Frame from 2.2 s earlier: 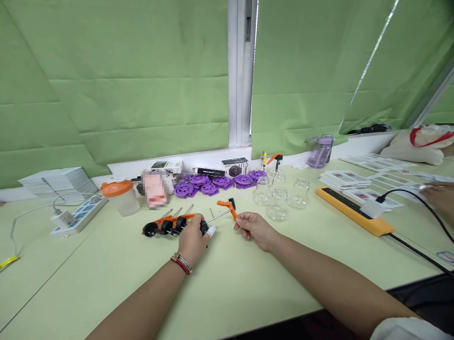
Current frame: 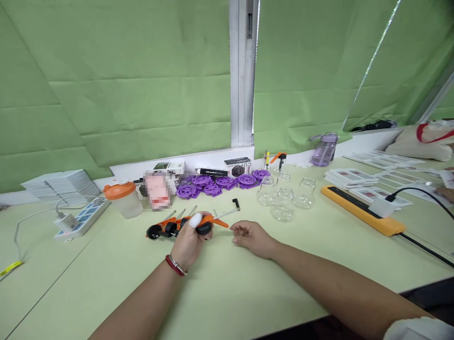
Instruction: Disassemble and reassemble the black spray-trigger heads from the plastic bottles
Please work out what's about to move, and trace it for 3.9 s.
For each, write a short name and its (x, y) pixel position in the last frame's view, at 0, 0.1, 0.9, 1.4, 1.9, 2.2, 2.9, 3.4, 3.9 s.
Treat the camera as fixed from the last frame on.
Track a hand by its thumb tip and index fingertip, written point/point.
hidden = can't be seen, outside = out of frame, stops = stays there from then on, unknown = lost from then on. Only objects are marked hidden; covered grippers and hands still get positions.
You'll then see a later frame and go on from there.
black spray head body: (204, 228) (195, 221) (203, 224) (204, 223) (214, 229) (226, 240) (225, 240) stops
orange trigger lever with metal rod: (214, 220) (205, 213) (210, 216) (212, 215) (215, 221) (235, 233) (234, 234) (230, 234) (219, 239)
small metal pin: (216, 212) hidden hidden hidden hidden (227, 217) (223, 222) hidden hidden
left hand: (201, 213)/(210, 216) (191, 209)/(200, 211) (197, 211)/(206, 216) (198, 211)/(207, 216) (211, 217)/(219, 222) (222, 221)/(232, 230) (222, 222)/(229, 235) (220, 222)/(228, 233) (221, 227)/(231, 228)
right hand: (232, 240)/(231, 232) (231, 236)/(227, 228) (226, 233)/(228, 235) (234, 237)/(230, 241) (226, 230)/(216, 226) (227, 212)/(225, 208) (223, 222)/(222, 218) (222, 231)/(219, 234) (226, 251)/(220, 246)

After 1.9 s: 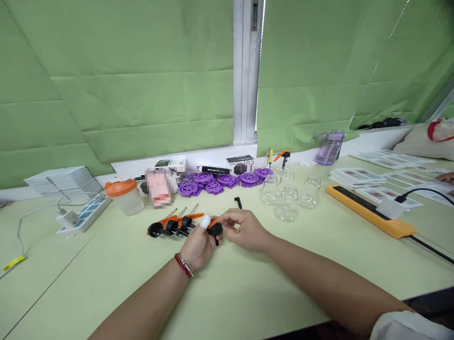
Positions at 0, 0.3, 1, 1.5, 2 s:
black spray head body: (216, 229) (228, 239) (227, 239) stops
orange trigger lever with metal rod: (217, 220) (237, 232) (236, 234) (232, 234) (220, 239)
left hand: (213, 216)/(221, 221) (224, 220)/(234, 230) (223, 221)/(231, 235) (222, 222)/(230, 233) (223, 226)/(233, 227)
right hand: (228, 230)/(218, 226) (229, 211)/(227, 206) (225, 222)/(224, 218) (223, 231)/(221, 233) (227, 251)/(222, 245)

